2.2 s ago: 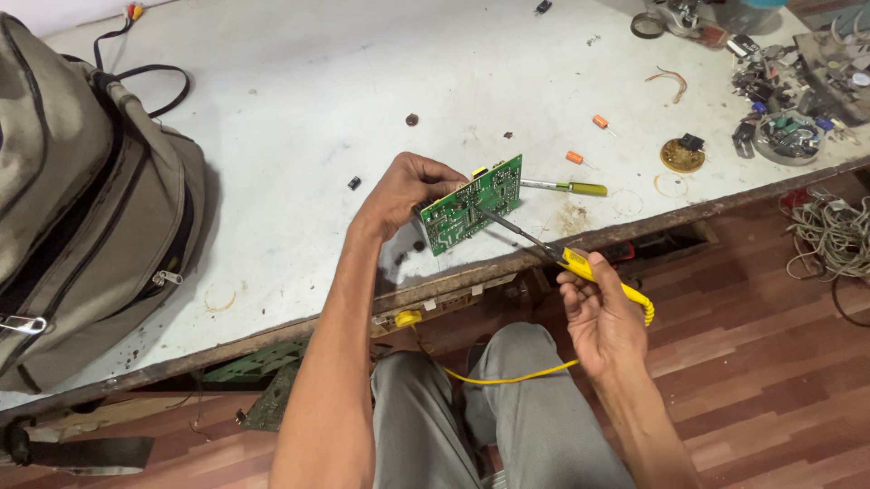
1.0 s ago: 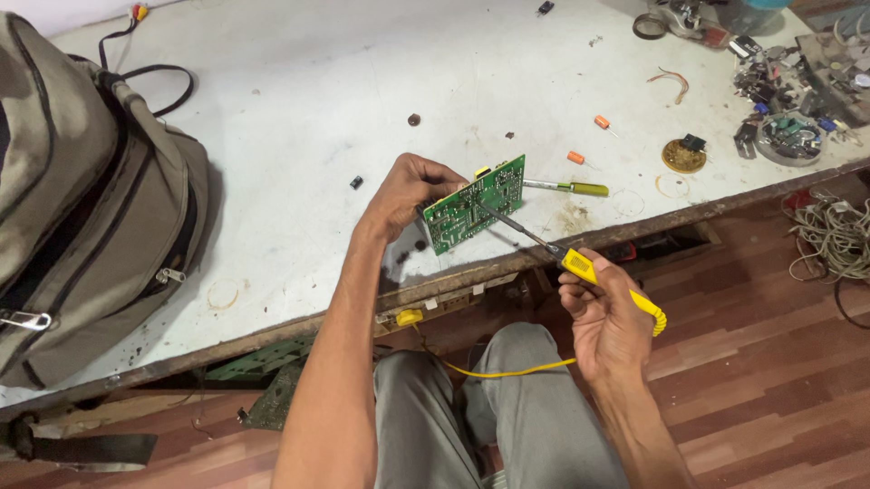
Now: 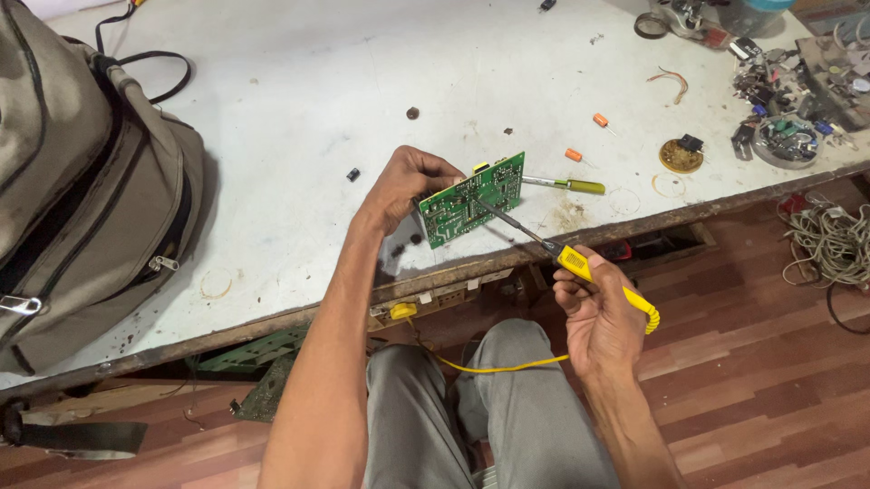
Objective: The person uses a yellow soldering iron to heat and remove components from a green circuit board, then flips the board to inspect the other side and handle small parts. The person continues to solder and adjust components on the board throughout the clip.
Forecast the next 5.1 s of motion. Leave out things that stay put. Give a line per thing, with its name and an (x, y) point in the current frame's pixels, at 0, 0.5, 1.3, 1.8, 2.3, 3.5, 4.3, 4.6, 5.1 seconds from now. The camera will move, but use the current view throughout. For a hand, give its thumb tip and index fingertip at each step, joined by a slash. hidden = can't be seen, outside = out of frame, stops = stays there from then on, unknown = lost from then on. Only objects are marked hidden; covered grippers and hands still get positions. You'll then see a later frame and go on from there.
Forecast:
green and yellow circuit board: (472, 201) (477, 203) (474, 200) (474, 200) (475, 198) (471, 182) stops
yellow soldering iron: (574, 261) (582, 271) (602, 286) (746, 220) (732, 194) (538, 275) (528, 269) (523, 264) (522, 264)
small black capacitor: hidden (466, 175) (390, 189) (335, 200) stops
left hand: (457, 184)/(464, 182) (461, 170)/(462, 170) (332, 202)/(327, 201) (406, 222)/(384, 170) (426, 218)/(406, 175) (416, 181)/(406, 160) stops
right hand: (597, 261)/(580, 251) (614, 277)/(596, 262) (634, 294)/(615, 282) (774, 218)/(765, 210) (750, 193)/(741, 191) (560, 285)/(552, 267) (547, 278)/(540, 259) (541, 272)/(535, 252) (542, 272)/(533, 253)

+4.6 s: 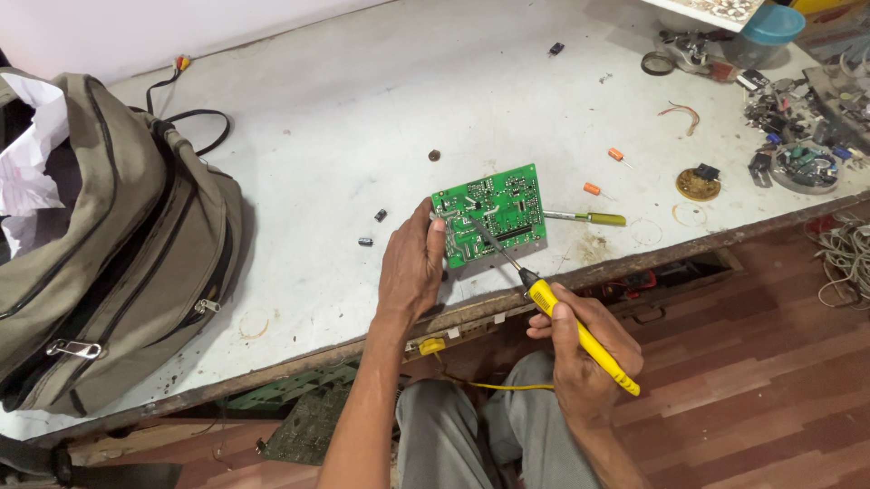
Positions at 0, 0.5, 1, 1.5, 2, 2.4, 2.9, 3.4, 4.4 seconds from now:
yellow soldering iron: (544, 296) (543, 297) (541, 301) (558, 303) (561, 314) (559, 305) (552, 289) (555, 290) (567, 287)
right hand: (562, 304)/(556, 285) (563, 304)/(554, 286) (560, 307)/(552, 290) (579, 312)/(571, 293) (583, 319)/(576, 303) (578, 314)/(572, 296) (567, 299)/(564, 278) (571, 297)/(569, 279) (592, 291)/(584, 277)

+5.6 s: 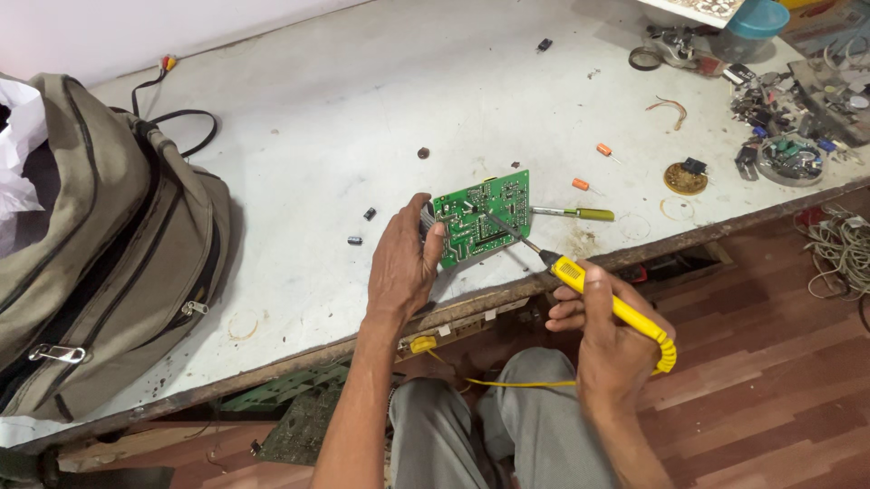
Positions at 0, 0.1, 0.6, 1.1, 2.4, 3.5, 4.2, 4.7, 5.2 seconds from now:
yellow soldering iron: (568, 272) (572, 266) (594, 271) (615, 310) (563, 281) (565, 279) (575, 274) stops
right hand: (595, 270)/(580, 265) (596, 260)/(579, 260) (626, 272)/(603, 275) (646, 312)/(623, 306) (589, 282)/(575, 270) (594, 279)/(577, 271) (605, 273)/(581, 269) (607, 267)/(591, 274) (603, 269)/(589, 277)

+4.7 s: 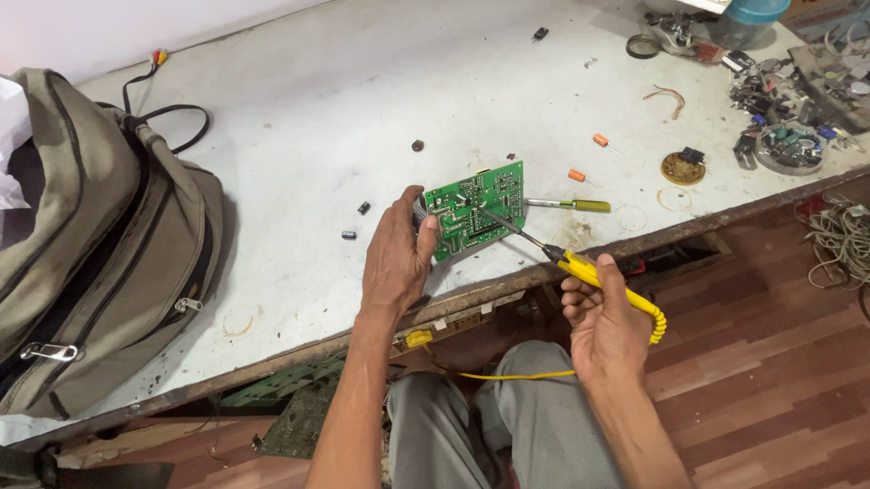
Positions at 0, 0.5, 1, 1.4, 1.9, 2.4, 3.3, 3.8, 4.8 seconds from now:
green and yellow circuit board: (474, 211) (473, 211) (472, 209) (472, 206) (466, 204) (467, 208) (464, 203) (483, 201) (494, 209)
yellow soldering iron: (575, 266) (571, 267) (629, 292) (643, 298) (601, 288) outside outside outside outside
small orange capacitor: (576, 174) (576, 174) (576, 174) (576, 174) (576, 174) (576, 174) (576, 174) (583, 173) (714, 162)
left hand: (432, 211)/(415, 190) (431, 211)/(416, 191) (430, 211)/(413, 189) (423, 207)/(410, 188) (414, 204)/(411, 185) (424, 212)/(405, 190) (433, 218)/(403, 188) (451, 238)/(419, 185) (457, 248)/(437, 187)
right hand: (605, 260)/(589, 267) (601, 262)/(587, 270) (658, 291)/(642, 295) (676, 302)/(650, 297) (631, 287)/(611, 277) outside outside (592, 171)/(592, 156) (719, 158)/(730, 150)

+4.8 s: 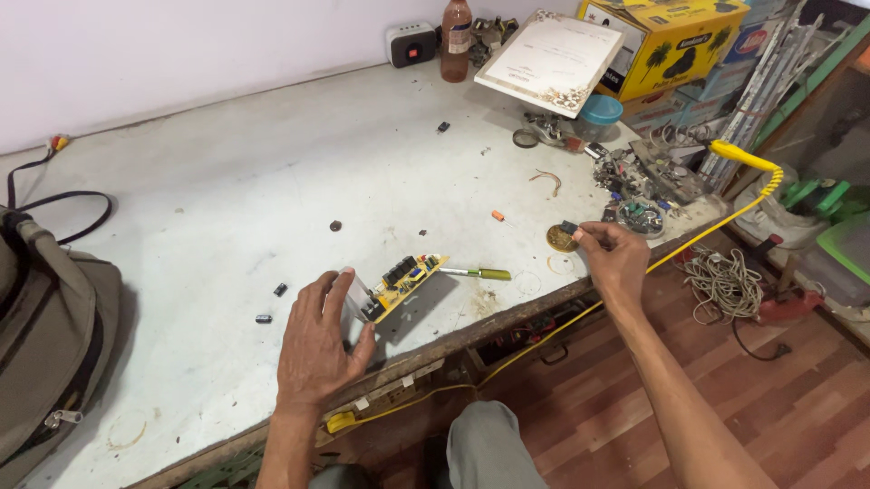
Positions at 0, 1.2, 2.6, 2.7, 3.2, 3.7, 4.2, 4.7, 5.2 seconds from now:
small orange capacitor: (578, 235) (582, 240) (430, 296) (432, 299) (425, 301) (430, 299) (424, 296) (415, 296) (412, 298)
left hand: (368, 325)/(345, 270) (369, 328)/(349, 272) (382, 339)/(347, 276) (378, 341)/(348, 276) stops
right hand: (576, 233)/(583, 226) (591, 235)/(588, 231) (438, 301)/(430, 290) (438, 301)/(430, 289) (430, 307)/(423, 294) (435, 300)/(429, 292) (430, 300)/(425, 288) (423, 300)/(413, 292) (425, 306)/(412, 295)

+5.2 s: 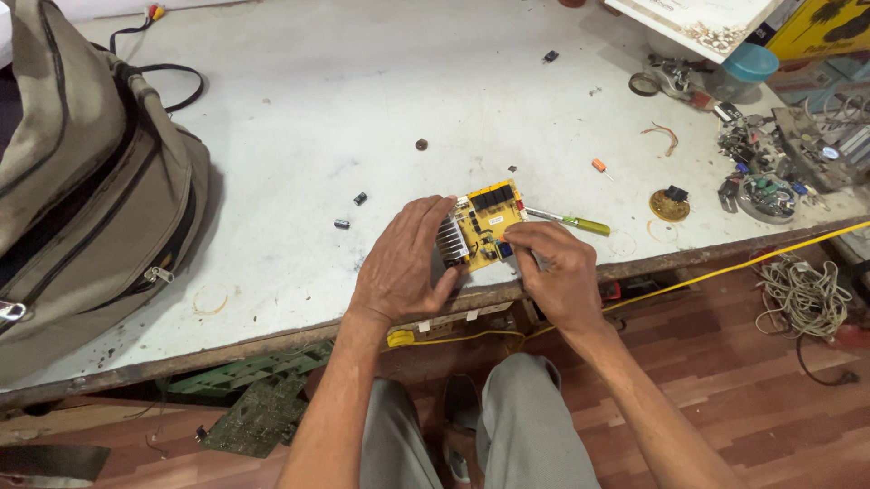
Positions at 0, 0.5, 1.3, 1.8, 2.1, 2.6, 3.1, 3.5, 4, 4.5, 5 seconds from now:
right hand: (518, 248)/(507, 233) (519, 237)/(505, 226) (517, 231)/(500, 219) (515, 232)/(498, 219) (511, 237)/(495, 224) (510, 233)/(489, 217) (510, 230)/(499, 205) (514, 229)/(511, 199) (515, 231)/(509, 201) (514, 232)/(507, 202) (525, 228)/(505, 197)

